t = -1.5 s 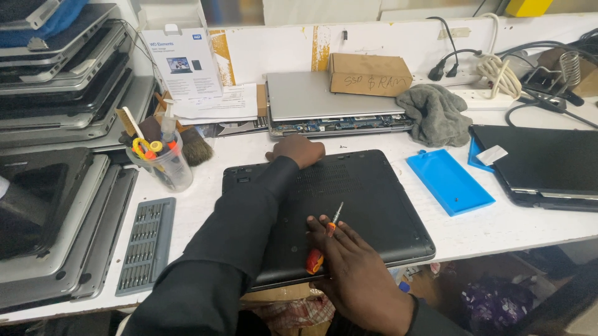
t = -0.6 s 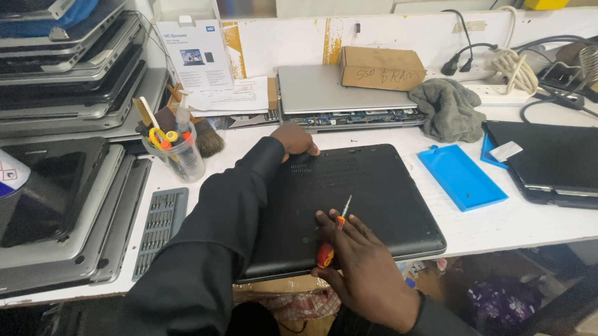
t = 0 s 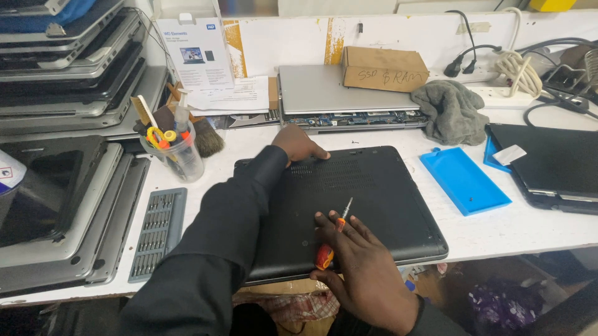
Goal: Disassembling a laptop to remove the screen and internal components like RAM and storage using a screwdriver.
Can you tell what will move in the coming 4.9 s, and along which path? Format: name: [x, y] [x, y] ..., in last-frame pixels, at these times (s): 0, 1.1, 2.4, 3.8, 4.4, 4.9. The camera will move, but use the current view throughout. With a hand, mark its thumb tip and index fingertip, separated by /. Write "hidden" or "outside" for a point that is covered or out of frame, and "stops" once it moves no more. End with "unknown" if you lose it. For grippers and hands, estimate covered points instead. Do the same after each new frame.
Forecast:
red and orange screwdriver: [333, 239] [329, 243] [336, 234] [354, 139] stops
left hand: [327, 154]/[307, 155] [315, 151]/[315, 157] [330, 153]/[316, 156] [294, 285]/[253, 206] [296, 283]/[253, 206] [302, 279]/[253, 205]
right hand: [310, 274]/[318, 217] [307, 281]/[315, 227] [315, 282]/[319, 219] [351, 145]/[344, 143] [341, 146]/[346, 147] [338, 147]/[345, 146]

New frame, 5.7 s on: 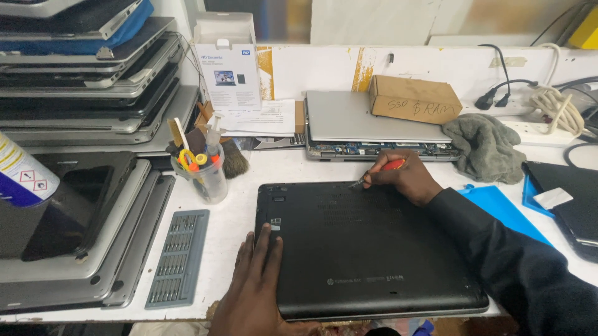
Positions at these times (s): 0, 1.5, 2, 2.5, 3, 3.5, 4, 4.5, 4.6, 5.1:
red and orange screwdriver: [381, 171] [387, 177] [385, 177] [385, 175] [385, 176] [382, 182] [385, 179] [375, 194] [377, 191] [391, 195]
left hand: [323, 319]/[279, 236] [323, 320]/[279, 243] [324, 321]/[281, 243] [328, 319]/[282, 242] [326, 318]/[282, 241] [320, 319]/[282, 241] [325, 322]/[289, 243] [383, 327]/[361, 249] [384, 323]/[361, 250] [383, 306]/[378, 263]
right hand: [367, 179]/[375, 178] [381, 182]/[373, 180] [378, 181]/[373, 182] [375, 182]/[373, 182] [376, 183]/[374, 183] [373, 187]/[371, 186] [374, 186]/[369, 182] [369, 204]/[358, 190] [374, 202]/[363, 185] [380, 205]/[376, 195]

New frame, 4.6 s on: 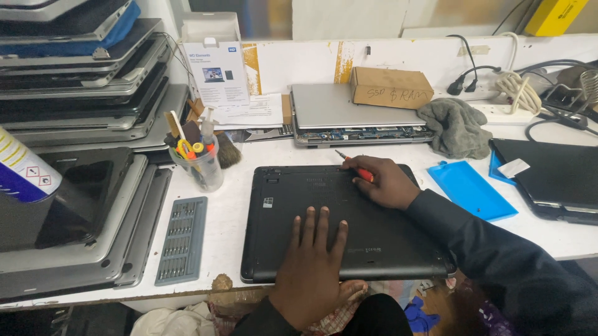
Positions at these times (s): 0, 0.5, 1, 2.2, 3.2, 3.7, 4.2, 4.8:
red and orange screwdriver: [358, 170] [369, 171] [398, 204] [585, 204] outside [560, 154] [558, 143] outside
black laptop bottom cover: [344, 221] [346, 218] [333, 196] [475, 155] [595, 157] [493, 120] [485, 111] [527, 129]
left hand: [368, 282]/[345, 222] [366, 265]/[360, 229] [359, 224]/[358, 200] [338, 293]/[336, 229] [346, 282]/[340, 228] [350, 282]/[337, 228] [364, 219]/[359, 170] [374, 109]/[364, 73]
right hand: [356, 180]/[345, 166] [360, 181]/[357, 173] [375, 247]/[371, 209] [549, 207]/[572, 181] outside [534, 146]/[574, 139] [531, 134]/[568, 126] [591, 156]/outside

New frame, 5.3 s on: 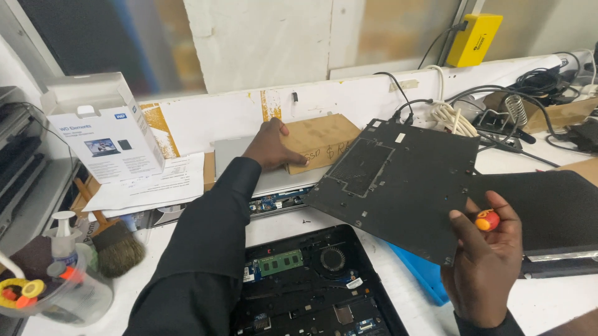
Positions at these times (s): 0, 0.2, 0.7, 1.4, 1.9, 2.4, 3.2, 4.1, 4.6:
red and orange screwdriver: [486, 220] [493, 221] outside outside outside outside [461, 195] [329, 162] [312, 192]
black laptop bottom cover: [400, 185] [403, 185] [481, 166] [535, 154] [567, 153] [527, 161] [370, 175] [290, 186] [274, 171]
brown cardboard box labelled SSD & RAM: [320, 142] [318, 144] [366, 190] [386, 169] [435, 163] [420, 156] [440, 158] stops
left hand: [306, 162]/[285, 136] [303, 163]/[283, 134] [347, 206]/[323, 164] [368, 191]/[336, 154] [425, 192]/[402, 151] [422, 182]/[419, 146] [302, 218]/[289, 168] [269, 216]/[273, 196] [252, 229]/[252, 196]
right hand: [457, 215]/[491, 194] [464, 214]/[498, 197] [583, 214]/outside outside outside outside [430, 196]/[461, 174] [317, 183]/[314, 163] [317, 207]/[298, 190]

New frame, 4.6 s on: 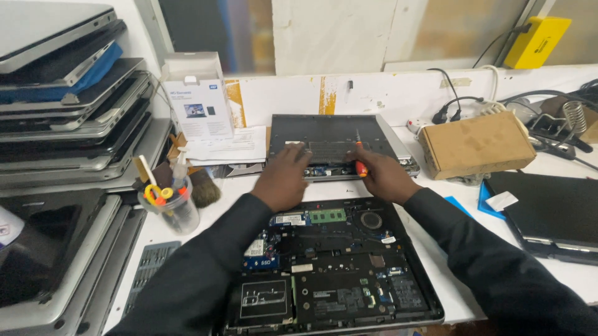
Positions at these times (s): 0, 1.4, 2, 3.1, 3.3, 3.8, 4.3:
red and orange screwdriver: [360, 159] [423, 283] [371, 186] [372, 204] [363, 211] [375, 212] [375, 138]
black HP laptop: [327, 263] [332, 269] [339, 276] stops
green RAM stick: [328, 216] [328, 216] [328, 216] [340, 219] [339, 218] [343, 220] [343, 152]
left hand: [306, 183]/[309, 157] [250, 334]/[241, 297] [314, 220]/[318, 211] [316, 218]/[320, 221] [318, 220]/[320, 225] [325, 224]/[325, 227] [301, 314]/[292, 261]
right hand: [362, 172]/[348, 156] [419, 300]/[403, 274] [362, 198]/[364, 194] [367, 223]/[364, 216] [362, 223]/[362, 215] [364, 223]/[365, 216] [357, 150]/[368, 160]

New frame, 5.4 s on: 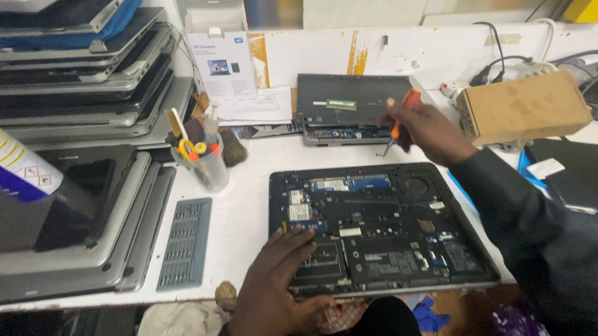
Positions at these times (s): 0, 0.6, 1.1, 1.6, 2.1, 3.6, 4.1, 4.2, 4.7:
red and orange screwdriver: [402, 117] [379, 219] [323, 218] [344, 217] [372, 212] [342, 208] [354, 211] [379, 207] [366, 242]
left hand: [332, 301]/[315, 243] [276, 275]/[279, 247] [289, 277]/[289, 242] [296, 287]/[286, 233] [297, 287]/[285, 229] [290, 282]/[273, 226] [295, 289]/[296, 277] [299, 295]/[300, 287] [300, 298]/[303, 299]
right hand: [389, 102]/[381, 125] [368, 227]/[372, 197] [319, 222]/[312, 184] [335, 223]/[334, 184] [363, 208]/[361, 176] [330, 214]/[328, 187] [355, 214]/[346, 201] [373, 205]/[370, 185] [351, 257]/[353, 262]

